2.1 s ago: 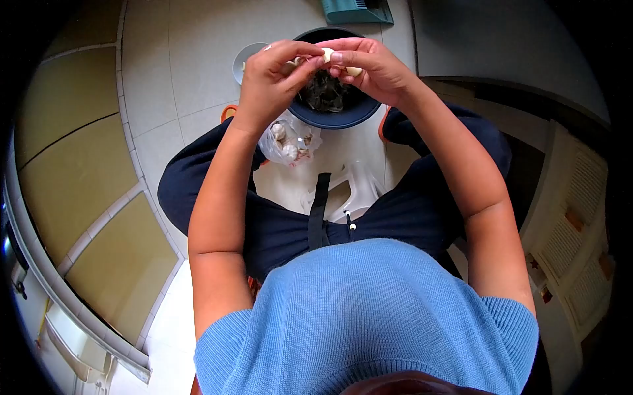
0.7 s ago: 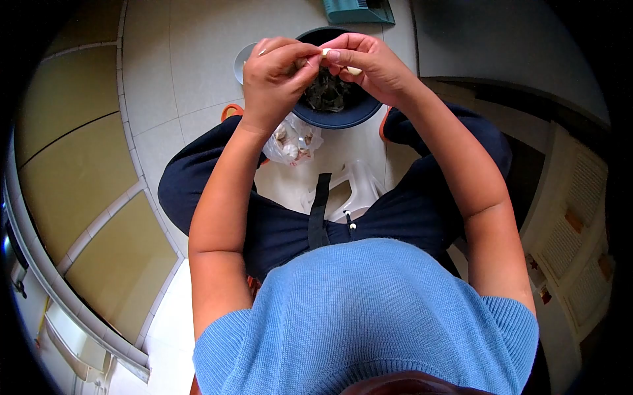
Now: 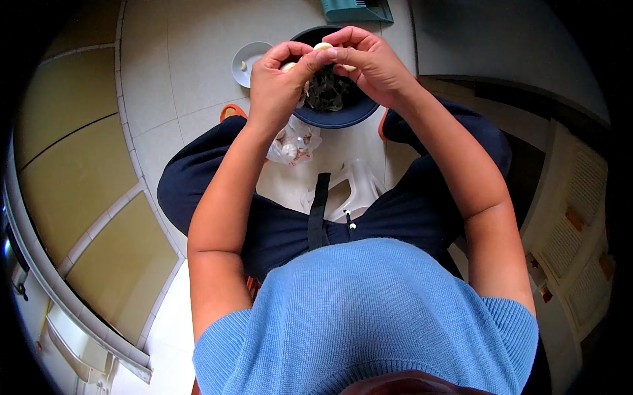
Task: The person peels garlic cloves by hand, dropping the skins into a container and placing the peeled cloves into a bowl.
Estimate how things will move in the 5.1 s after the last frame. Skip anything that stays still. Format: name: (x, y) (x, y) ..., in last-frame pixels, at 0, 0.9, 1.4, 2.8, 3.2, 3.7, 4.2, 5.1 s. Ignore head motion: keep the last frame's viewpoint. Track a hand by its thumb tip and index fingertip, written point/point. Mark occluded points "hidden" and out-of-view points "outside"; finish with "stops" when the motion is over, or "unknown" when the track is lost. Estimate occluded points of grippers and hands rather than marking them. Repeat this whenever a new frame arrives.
partial garlic bulb with papery skin: (291, 69) (288, 69) (290, 70) (299, 89) (300, 88) (288, 68) (288, 68) (317, 108)
small pale garlic clove: (323, 48) (321, 49) (329, 40) (342, 64) hidden hidden hidden hidden
handful of peeled garlic cloves: (349, 67) (352, 68) (352, 60) (353, 68) (344, 52) (346, 73) (343, 63) hidden
long curved garlic clove: hidden hidden hidden (316, 50) (316, 43) (321, 56) (322, 61) (333, 62)
left hand: (324, 56)/(318, 57) (317, 55)/(317, 53) (316, 56)/(314, 58) (313, 52)/(311, 45) (308, 49)/(311, 49) (319, 65)/(319, 48) (311, 54)/(307, 54) (329, 78)/(329, 84)
right hand: (332, 52)/(327, 42) (330, 48)/(319, 49) (341, 37)/(322, 45) (331, 45)/(324, 56) (328, 50)/(321, 47) (325, 57)/(323, 63) (320, 71)/(323, 68) (323, 68)/(331, 68)

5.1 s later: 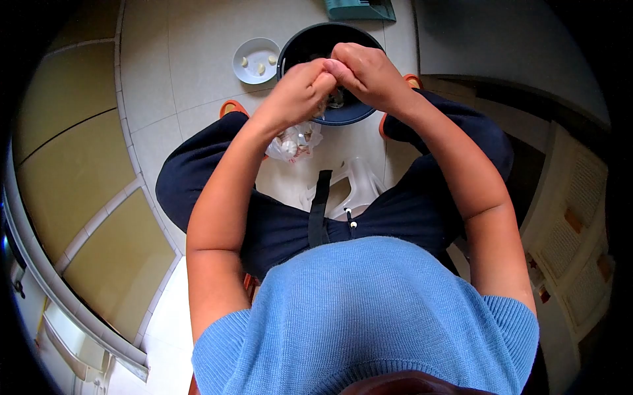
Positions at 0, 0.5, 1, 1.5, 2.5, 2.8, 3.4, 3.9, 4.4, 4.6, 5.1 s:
partial garlic bulb with papery skin: (320, 105) (333, 97) (334, 101) (335, 92) hidden hidden (318, 70) (309, 62) (315, 66) (317, 71) (319, 72)
handful of peeled garlic cloves: hidden hidden hidden (363, 71) hidden hidden (355, 71) (366, 42) stops
long curved garlic clove: (338, 58) (343, 58) (343, 67) (350, 54) hidden hidden (343, 47) (329, 41) (338, 48) (340, 54) (343, 53)
left hand: (333, 74)/(333, 80) (337, 71)/(349, 78) (344, 73)/(353, 81) (343, 63)/(353, 79) (342, 79)/(335, 81) (340, 76)/(335, 79) (348, 58)/(338, 44) (337, 52)/(331, 33) (341, 57)/(341, 42) (344, 66)/(344, 48) (348, 64)/(348, 44)
right hand: (328, 64)/(336, 64) (341, 39)/(344, 69) (337, 48)/(345, 71) (345, 31)/(349, 67) (336, 49)/(342, 70) (333, 51)/(339, 72) (346, 27)/(336, 61) (344, 41)/(340, 37) (350, 41)/(349, 35) (350, 48)/(353, 47) (348, 49)/(355, 49)

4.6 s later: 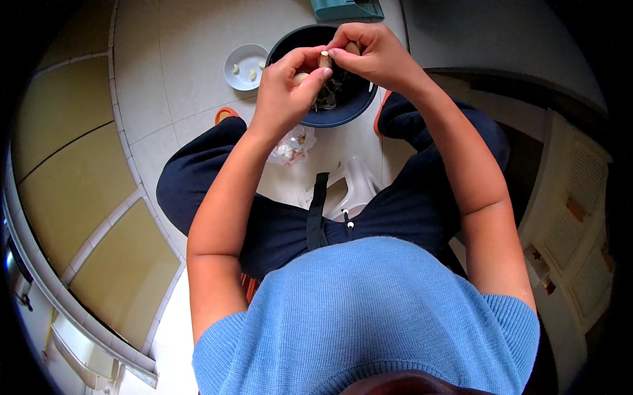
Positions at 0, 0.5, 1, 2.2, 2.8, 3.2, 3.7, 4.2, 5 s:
handful of peeled garlic cloves: (352, 48) (353, 48) (358, 45) (357, 43) (352, 55) (350, 59) (351, 58) (352, 50) (350, 64)
long curved garlic clove: (324, 60) (326, 59) (313, 47) (312, 52) (312, 60) (312, 61) (312, 64) (311, 57) (313, 67)
left hand: (328, 72)/(328, 54) (332, 71)/(331, 50) (321, 56)/(315, 42) (303, 48)/(315, 56) (301, 43)/(317, 60) (302, 45)/(318, 60) (303, 45)/(319, 62) (296, 37)/(316, 58) (303, 45)/(323, 66)
right hand: (333, 54)/(336, 52) (332, 55)/(339, 54) (337, 46)/(341, 44) (334, 41)/(332, 35) (331, 59)/(331, 53) (330, 61)/(331, 57) (328, 63)/(330, 58) (331, 55)/(326, 52) (330, 68)/(331, 63)

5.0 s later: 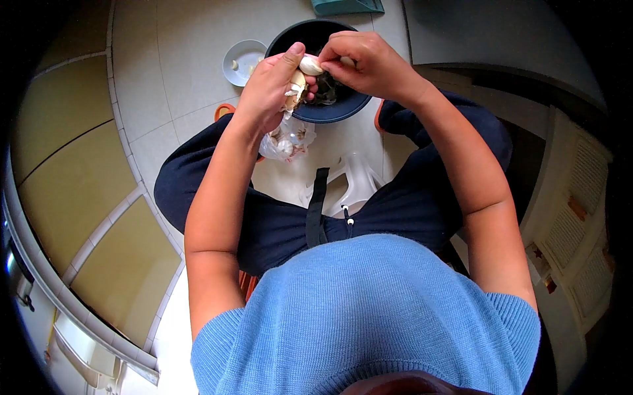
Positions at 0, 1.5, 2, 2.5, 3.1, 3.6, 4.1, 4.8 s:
partial garlic bulb with papery skin: (296, 89) (297, 82) (297, 78) (299, 81) (300, 87) (293, 81) (296, 85) (286, 75)
long curved garlic clove: (311, 65) (303, 43) (305, 48) (311, 51) (316, 61) (310, 54) (313, 58) (303, 45)
left hand: (300, 42)/(321, 64) (310, 44)/(313, 32) (303, 37)/(314, 34) (310, 43)/(317, 36) (320, 51)/(328, 46) (308, 39)/(315, 35) (317, 45)/(327, 41) (296, 38)/(304, 31)
right hand: (327, 65)/(328, 61) (343, 49)/(345, 47) (336, 54)/(332, 49) (327, 54)/(326, 52) (320, 58)/(332, 60) (317, 51)/(320, 57) (318, 57)/(329, 55) (325, 54)/(335, 51)

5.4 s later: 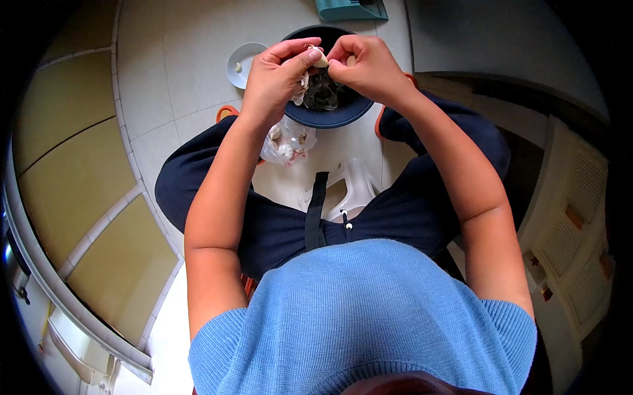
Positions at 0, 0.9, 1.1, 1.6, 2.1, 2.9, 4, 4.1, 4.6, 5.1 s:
left hand: (317, 52)/(321, 43) (304, 42)/(311, 36) (305, 43)/(312, 37) (306, 45)/(310, 41) (311, 49)/(312, 44) (309, 48)/(311, 42) (314, 54)/(317, 43) (316, 56)/(319, 45) (318, 52)/(318, 38) (323, 60)/(323, 43)
right hand: (332, 64)/(334, 62) (325, 57)/(323, 60) (327, 58)/(324, 61) (323, 62)/(322, 61) (321, 61)/(324, 62) (325, 63)/(328, 67) (323, 68)/(329, 69) (322, 69)/(330, 71) (325, 63)/(333, 63) (338, 53)/(346, 51)

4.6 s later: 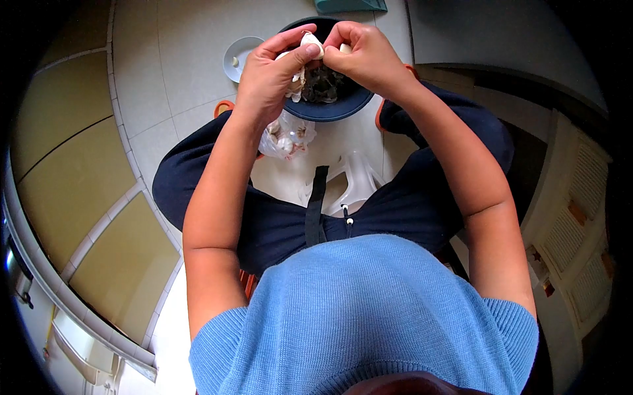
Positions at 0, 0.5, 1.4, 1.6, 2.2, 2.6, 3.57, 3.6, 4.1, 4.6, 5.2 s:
partial garlic bulb with papery skin: (295, 79) (295, 77) (293, 80) (293, 79) (292, 74) (285, 69) stops
handful of peeled garlic cloves: (345, 48) (355, 42) (348, 49) (345, 60) (344, 62) (350, 61) stops
left hand: (315, 44)/(315, 30) (320, 52)/(320, 35) (305, 44)/(308, 25) (306, 42)/(309, 24) (317, 50)/(314, 37) (307, 45)/(307, 32) (312, 53)/(311, 43) (312, 54)/(311, 44) (310, 53)/(310, 44) (307, 46)/(306, 48) (303, 45)/(302, 49)
right hand: (323, 55)/(331, 56) (336, 45)/(344, 43) (332, 52)/(332, 51) (330, 45)/(323, 53) (323, 41)/(319, 49) (324, 39)/(323, 44) (322, 42)/(323, 50) (322, 42)/(323, 50) (323, 43)/(322, 51) (325, 35)/(324, 43) (327, 37)/(324, 44)

